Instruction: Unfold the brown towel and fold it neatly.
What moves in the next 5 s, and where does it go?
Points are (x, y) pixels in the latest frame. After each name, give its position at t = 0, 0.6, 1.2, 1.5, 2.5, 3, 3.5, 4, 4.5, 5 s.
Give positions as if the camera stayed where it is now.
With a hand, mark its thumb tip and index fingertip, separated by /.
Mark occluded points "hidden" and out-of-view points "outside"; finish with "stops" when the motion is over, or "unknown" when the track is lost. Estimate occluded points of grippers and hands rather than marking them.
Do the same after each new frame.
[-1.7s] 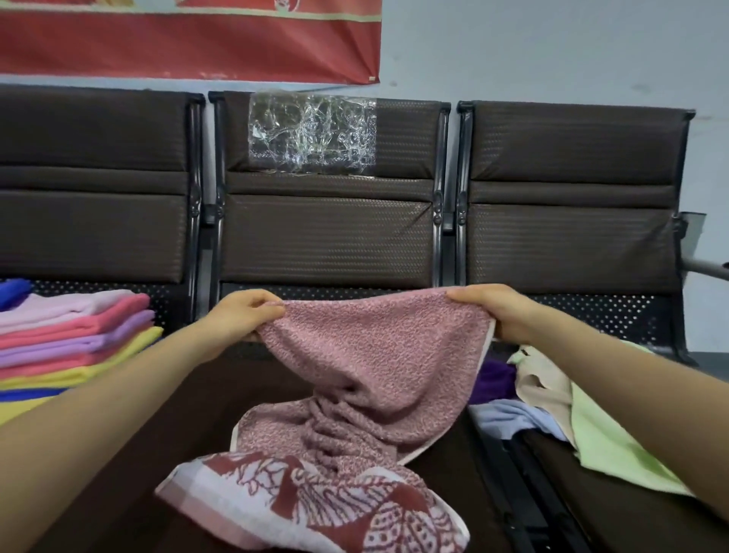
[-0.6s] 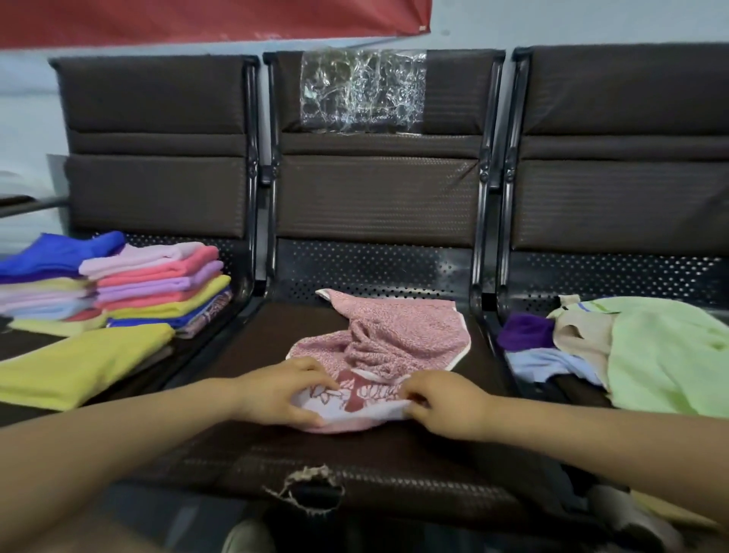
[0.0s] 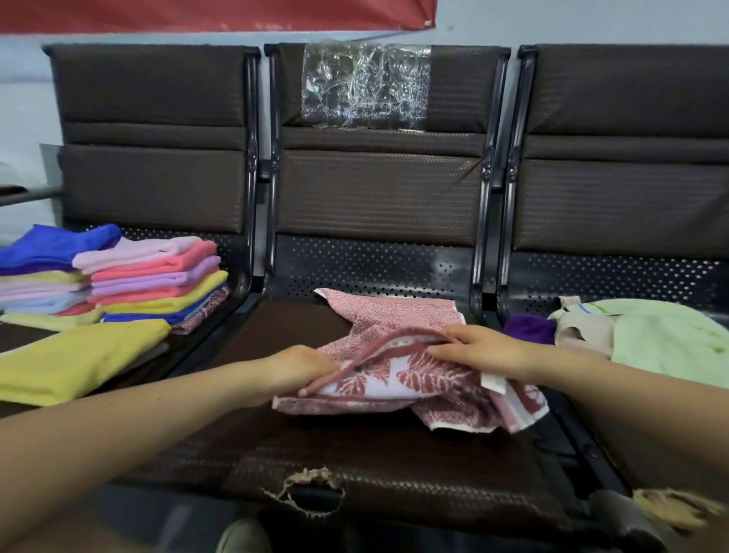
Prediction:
reddish-brown leaf-patterned towel: (399, 365) (406, 366) (394, 364) (383, 378) (378, 376) (371, 388) (377, 387) (380, 385) (371, 209) (376, 314)
left hand: (344, 365)/(332, 383) (358, 373)/(360, 386) (349, 327)/(347, 344) (327, 350)/(326, 345) (336, 295)/(329, 306) (329, 315)/(322, 319) (337, 322)/(336, 323) (327, 316)/(320, 327) (257, 148)/(265, 168) (265, 149)/(266, 158)
right hand: (425, 348)/(434, 358) (437, 337)/(439, 351) (449, 327)/(447, 339) (433, 355)/(439, 370) (445, 316)/(451, 316) (448, 328)/(456, 331) (464, 340)/(465, 331) (456, 322)/(468, 327) (501, 138)/(489, 150) (492, 175)/(483, 182)

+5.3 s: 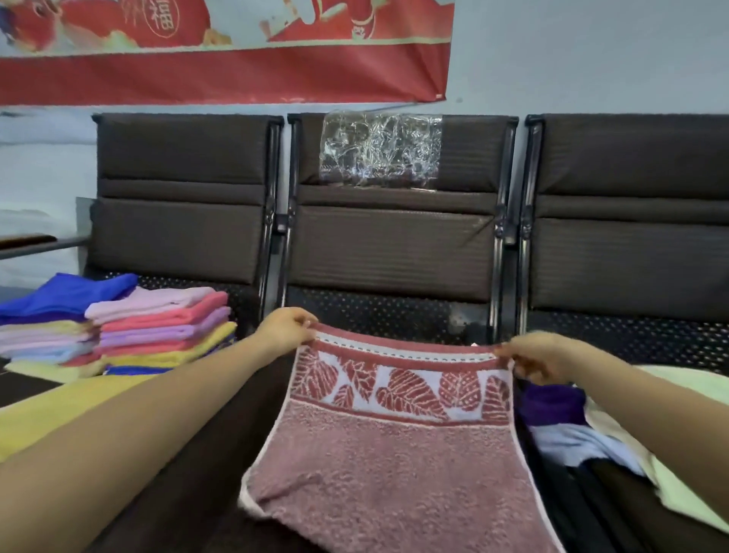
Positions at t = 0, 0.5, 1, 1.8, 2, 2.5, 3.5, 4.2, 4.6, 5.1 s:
reddish-brown leaf-patterned towel: (399, 445) (386, 435) (389, 435) (378, 449) (380, 451) (388, 453) (371, 457) (379, 445) (383, 473) (383, 468)
left hand: (315, 335)/(315, 329) (315, 333)/(310, 344) (279, 459)/(250, 490) (260, 470)/(248, 479) (242, 474)/(233, 474) (260, 479)/(249, 484) (339, 547)/(323, 504) (306, 513)/(295, 488) (291, 461)/(286, 463) (277, 413)/(274, 419)
right hand: (501, 360)/(509, 360) (443, 377)/(443, 377) (378, 499)/(367, 470) (394, 519)/(376, 474) (404, 520)/(404, 492) (413, 528)/(409, 505) (435, 491)/(447, 501) (457, 496)/(489, 499) (465, 461)/(478, 478) (463, 409)/(461, 414)

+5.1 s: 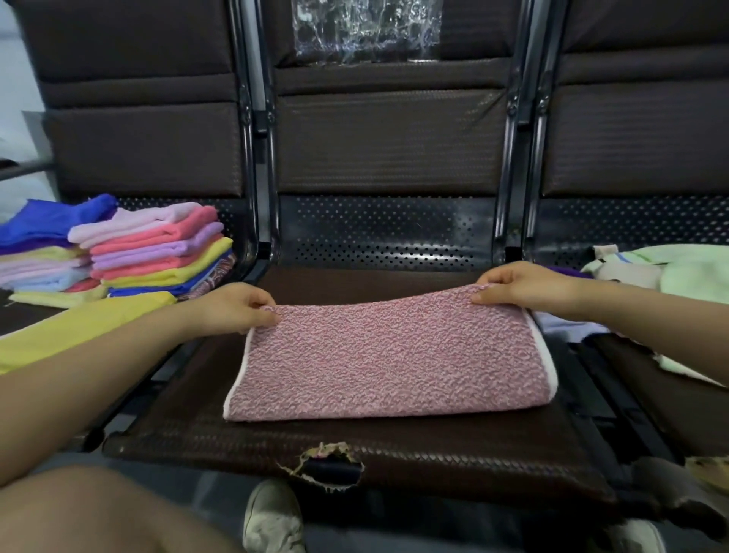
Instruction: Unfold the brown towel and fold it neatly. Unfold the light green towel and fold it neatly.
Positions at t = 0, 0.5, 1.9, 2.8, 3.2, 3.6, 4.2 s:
reddish-brown leaf-patterned towel: (390, 356) (384, 349) (384, 349) (392, 344) (361, 284) (227, 267) (44, 332)
left hand: (281, 317)/(279, 323) (275, 324)/(272, 323) (288, 309)/(305, 333) (359, 350)/(338, 330) (344, 290)/(361, 336) (203, 274)/(211, 272) (30, 334)/(23, 338)
right hand: (469, 298)/(467, 304) (460, 319)/(485, 325) (360, 284)/(356, 298) (414, 364)/(419, 350) (380, 285)/(364, 279) (257, 238)/(262, 249) (66, 341)/(81, 362)

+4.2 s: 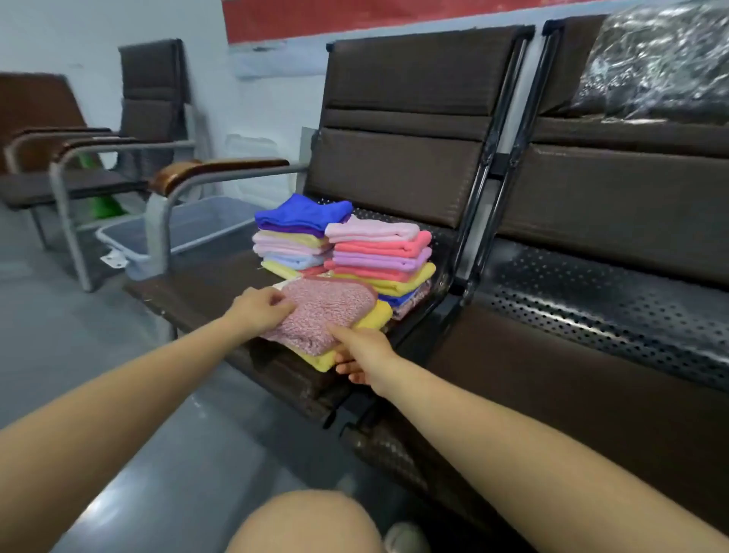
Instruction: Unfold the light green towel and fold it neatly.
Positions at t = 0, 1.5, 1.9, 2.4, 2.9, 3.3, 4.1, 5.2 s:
reddish-brown leaf-patterned towel: (319, 310) hidden hidden hidden hidden (407, 326) stops
light green striped towel: hidden outside outside hidden hidden outside (674, 429) outside
left hand: (295, 304)/(283, 304) outside outside unknown
right hand: (329, 324)/(334, 345) outside unknown

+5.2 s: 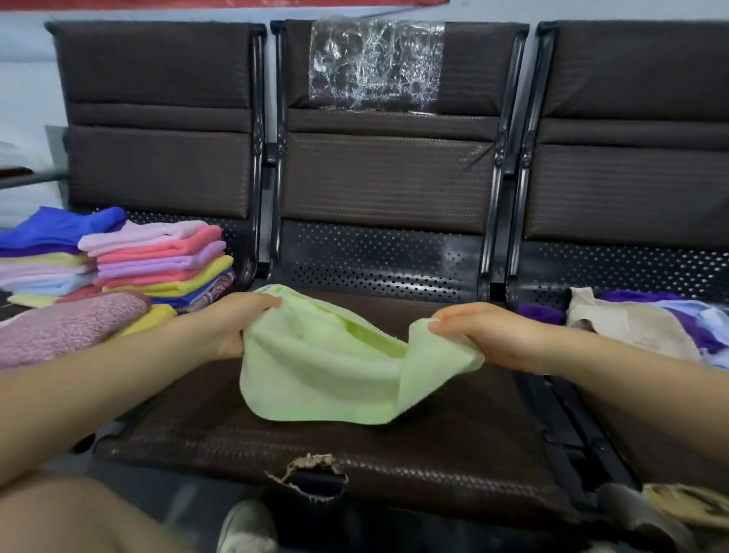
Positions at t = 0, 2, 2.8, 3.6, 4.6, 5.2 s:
light green striped towel: (342, 363) (354, 376) (361, 384) (355, 384) (377, 349) (408, 312)
left hand: (283, 305)/(291, 312) (308, 341)/(301, 348) (333, 320)/(329, 329) (315, 304)/(307, 311) (378, 407)/(363, 400) (362, 279)/(346, 296)
right hand: (426, 328)/(421, 341) (468, 355)/(481, 365) (417, 342)/(416, 343) (429, 334)/(426, 320) (426, 413)/(426, 400) (470, 227)/(468, 245)

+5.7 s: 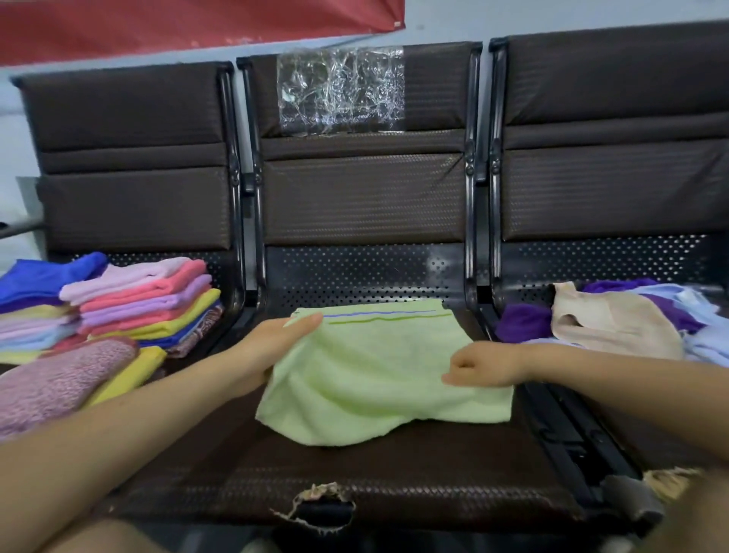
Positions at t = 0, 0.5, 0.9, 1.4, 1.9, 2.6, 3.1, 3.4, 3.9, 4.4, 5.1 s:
light green striped towel: (376, 367) (368, 371) (373, 378) (377, 380) (383, 384) (382, 378) (377, 222) (360, 243) (391, 391) (384, 399) (389, 377)
left hand: (326, 315)/(328, 328) (297, 314)/(295, 321) (320, 357)/(314, 363) (284, 270)/(294, 278) (312, 325)/(311, 332) (316, 313)/(313, 323) (243, 170)/(246, 177) (210, 123)/(218, 135) (281, 283)/(288, 289) (286, 308)/(281, 297) (396, 440)/(384, 435)
right hand: (438, 373)/(469, 378) (471, 318)/(490, 327) (434, 357)/(451, 365) (461, 263)/(448, 275) (459, 322)/(463, 326) (448, 321)/(464, 326) (481, 144)/(477, 163) (504, 99)/(503, 106) (476, 280)/(488, 289) (448, 302)/(449, 290) (426, 468)/(423, 442)

